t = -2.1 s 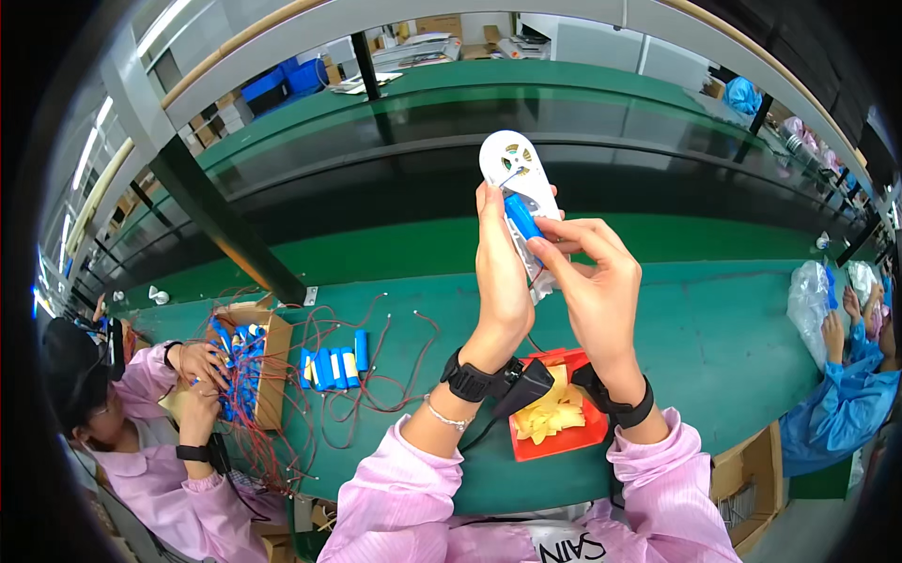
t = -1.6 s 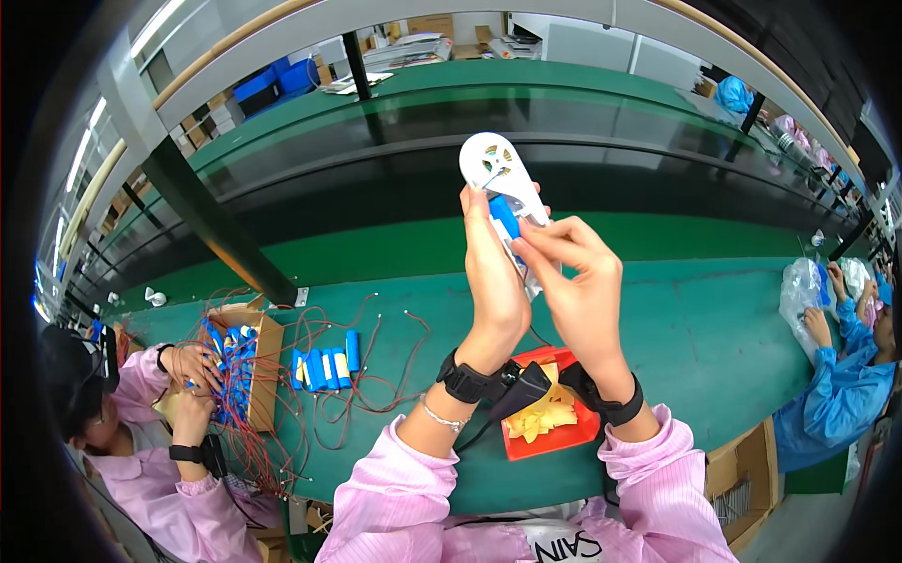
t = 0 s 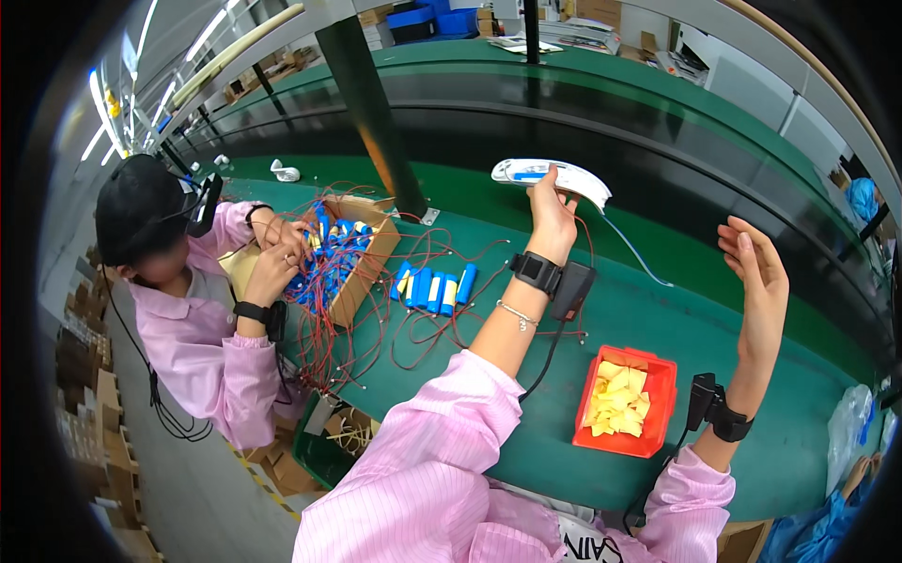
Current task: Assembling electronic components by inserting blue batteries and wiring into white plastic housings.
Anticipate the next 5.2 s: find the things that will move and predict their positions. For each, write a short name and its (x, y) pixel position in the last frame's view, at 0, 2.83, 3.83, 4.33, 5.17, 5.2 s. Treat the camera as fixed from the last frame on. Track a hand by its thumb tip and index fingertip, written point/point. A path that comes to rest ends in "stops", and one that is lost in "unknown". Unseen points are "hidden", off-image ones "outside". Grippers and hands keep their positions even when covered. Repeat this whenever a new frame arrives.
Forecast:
white plastic housing: (555, 176) (799, 308) stops
blue battery with wire: (531, 176) (808, 318) stops
blue battery with wire: (467, 283) hidden (497, 271) (501, 272) (520, 275) (523, 275)
left hand: (553, 164)/(558, 165) (535, 166)/(533, 164) (661, 248)/(653, 250) (668, 251)/(667, 250) (686, 263)/(686, 258) (686, 263)/(686, 258)

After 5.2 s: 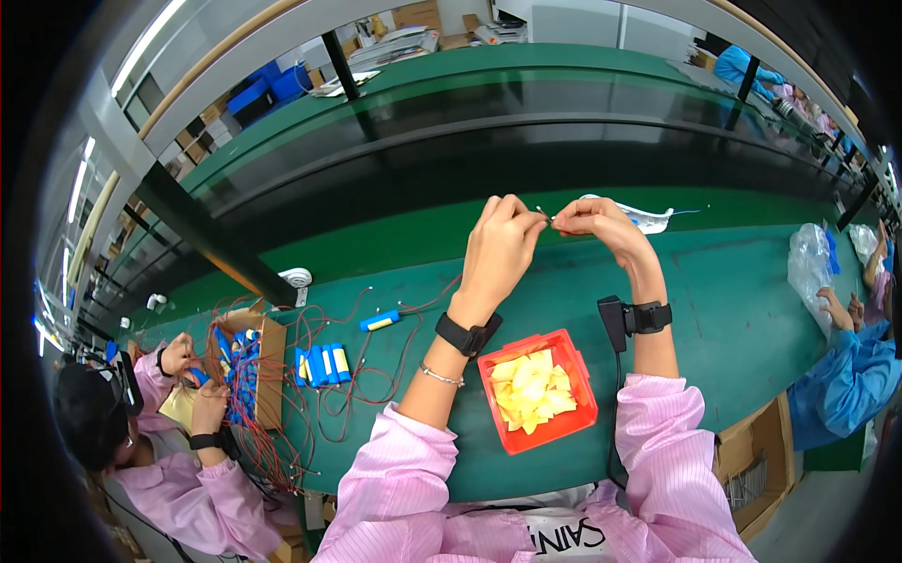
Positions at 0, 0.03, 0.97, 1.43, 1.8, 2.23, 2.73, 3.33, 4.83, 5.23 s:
blue battery with wire: (379, 321) (381, 320) (417, 311) (433, 291) (464, 252) (549, 195) (504, 176) (518, 189) (495, 202) (497, 201)
left hand: (538, 224)/(536, 219) (538, 224)/(536, 219) (517, 211)/(515, 215) (453, 163)/(458, 167) (414, 84)/(437, 82) (459, 246)/(466, 253) (500, 201)/(486, 180) (495, 180)/(505, 184) (474, 203)/(468, 202) (448, 195)/(465, 193)
right hand: (561, 222)/(556, 226) (561, 221)/(557, 226) (557, 218)/(562, 217) (592, 183)/(601, 170) (520, 204)/(488, 257) (556, 184)/(544, 184) (506, 225)/(503, 163) (526, 200)/(519, 154) (499, 231)/(495, 176) (509, 213)/(500, 175)

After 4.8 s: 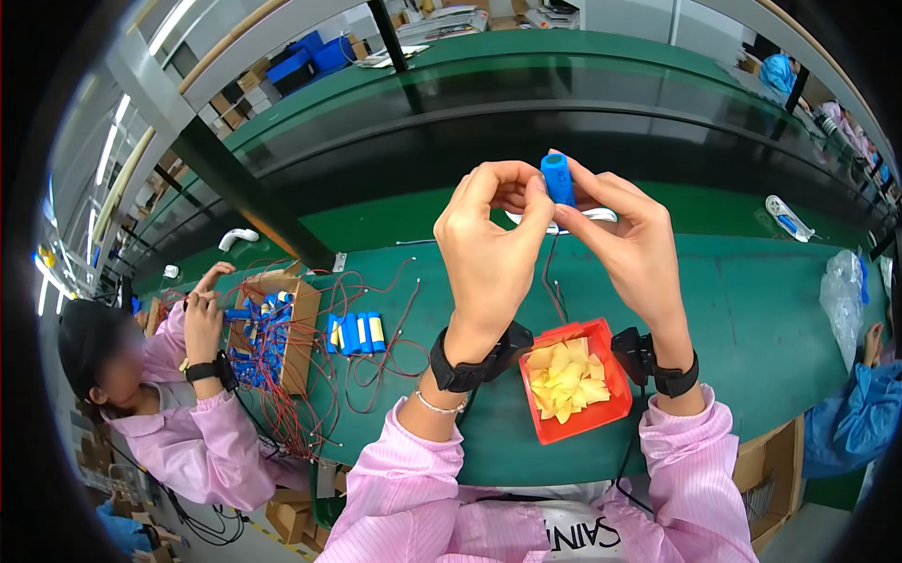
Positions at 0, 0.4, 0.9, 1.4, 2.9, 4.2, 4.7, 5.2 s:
white plastic housing: (575, 218) (575, 218) (575, 218) (637, 219) (564, 145) (564, 157) stops
blue battery with wire: (558, 183) (559, 183) (749, 147) (729, 148) (547, 171) hidden hidden hidden
blue battery with wire: hidden hidden hidden hidden (377, 331) (377, 331) (374, 337) (371, 260)
yellow adhesive backing paper: hidden (540, 182) (581, 346) hidden hidden hidden hidden hidden
yellow adhesive backing paper: hidden hidden hidden hidden hidden hidden (376, 330) (374, 240)
left hand: (536, 182)/(531, 181) (509, 172)/(527, 171) (578, 353)/(569, 347) (622, 214)/(619, 205) (562, 191)/(551, 163) (506, 181)/(506, 178) (380, 308)/(365, 310) (382, 241)/(384, 237)
right hand: (560, 213)/(559, 157) (572, 196)/(562, 157) (756, 157)/(745, 137) (741, 159)/(731, 140) (578, 196)/(561, 166) (663, 160)/(644, 153) (628, 164)/(611, 159) (619, 166)/(597, 160)

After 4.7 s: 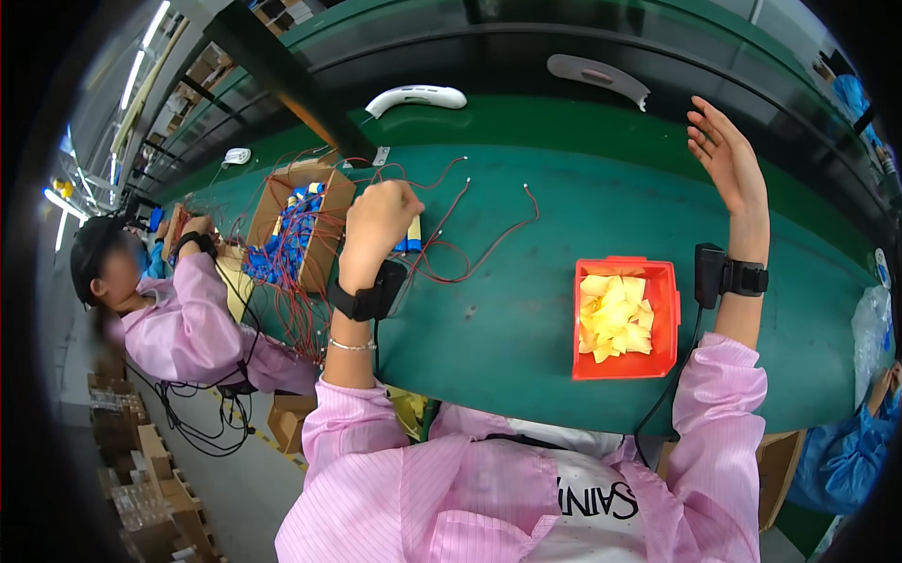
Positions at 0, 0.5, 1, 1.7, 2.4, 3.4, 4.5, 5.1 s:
white plastic housing: (416, 96) (416, 96) (416, 96) (416, 96) (416, 96) (416, 96) (607, 109) (622, 97)
blue battery with wire: (413, 234) (440, 121) (716, 103) (737, 115) (732, 112) (838, 151) (731, 103) (691, 101)
yellow adhesive backing paper: (413, 229) (434, 118) (684, 100) hidden hidden hidden hidden hidden
left hand: (421, 206)/(404, 208) (444, 119)/(445, 119) (692, 113)/(676, 92) (688, 111)/(684, 102) (691, 114)/(681, 108) (629, 248)/(624, 257) (590, 46)/(628, 57) (573, 29)/(631, 30)
right hand: (714, 110)/(694, 102) (710, 106)/(686, 94) (704, 105)/(681, 74) (702, 126)/(708, 91) (699, 127)/(707, 89) (848, 156)/(838, 134) (698, 109)/(679, 76) (658, 123)/(650, 92)

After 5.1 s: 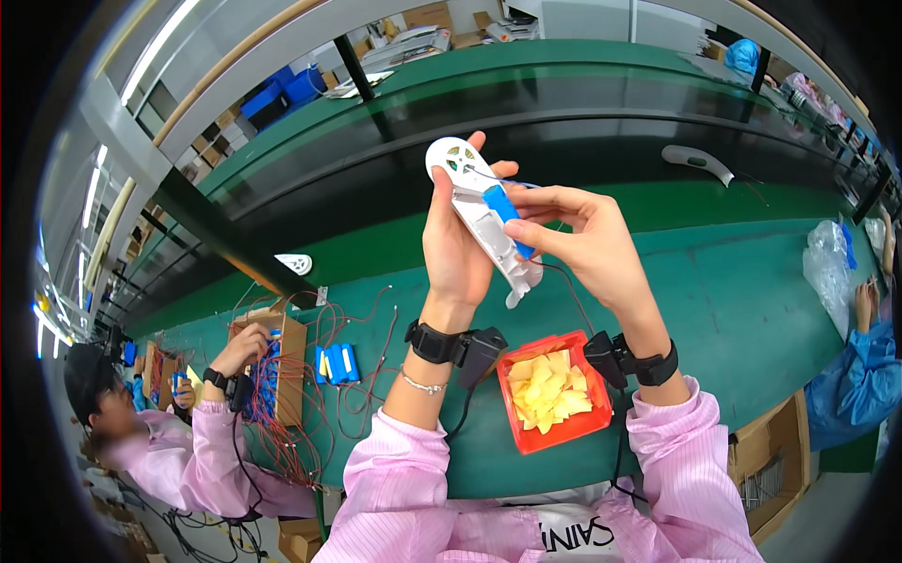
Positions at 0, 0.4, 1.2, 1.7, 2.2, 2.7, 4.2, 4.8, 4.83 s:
white plastic housing: (483, 214) (482, 214) (519, 170) (546, 155) (503, 184) (729, 164) stops
blue battery with wire: (509, 221) (494, 227) (510, 189) (503, 179) hidden hidden hidden hidden hidden
blue battery with wire: hidden hidden hidden hidden hidden hidden (316, 307) (520, 203) (520, 205)
yellow adhesive backing paper: hidden hidden hidden hidden hidden hidden (310, 300) (507, 202) (507, 203)
left hand: (427, 171)/(484, 140) (420, 176)/(486, 140) (500, 182)/(513, 176) (481, 157)/(498, 152) (475, 179)/(494, 184) (468, 249)/(483, 247) (320, 296)/(313, 295) (499, 202)/(495, 188) (499, 202)/(495, 187)
right hand: (513, 229)/(507, 198) (503, 240)/(503, 213) (510, 229)/(495, 234) (516, 207)/(512, 206) (737, 270)/(703, 243) unknown

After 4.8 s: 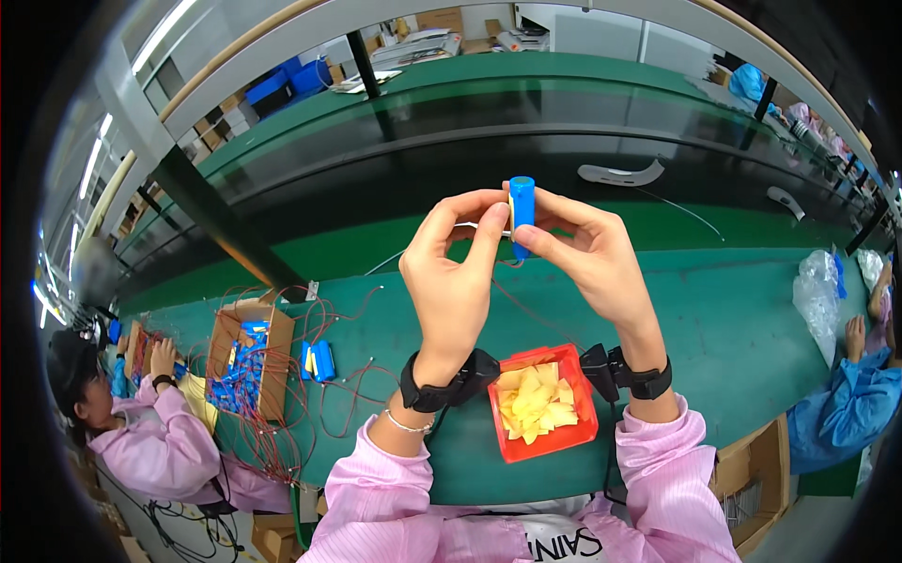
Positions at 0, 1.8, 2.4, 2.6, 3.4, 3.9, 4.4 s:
blue battery with wire: (523, 215) (484, 209) (472, 213) (499, 213) (524, 223) (518, 226) (780, 187)
left hand: (502, 211)/(499, 196) (458, 200)/(453, 190) (425, 202)/(422, 188) (457, 207)/(453, 198) (499, 224)/(494, 213) (485, 219)/(493, 216) (533, 370)/(531, 362)
right hand: (526, 233)/(514, 187) (522, 249)/(520, 205) (499, 251)/(502, 211) (509, 249)/(512, 193) (526, 251)/(521, 195) (521, 246)/(510, 197) (786, 199)/(780, 178)

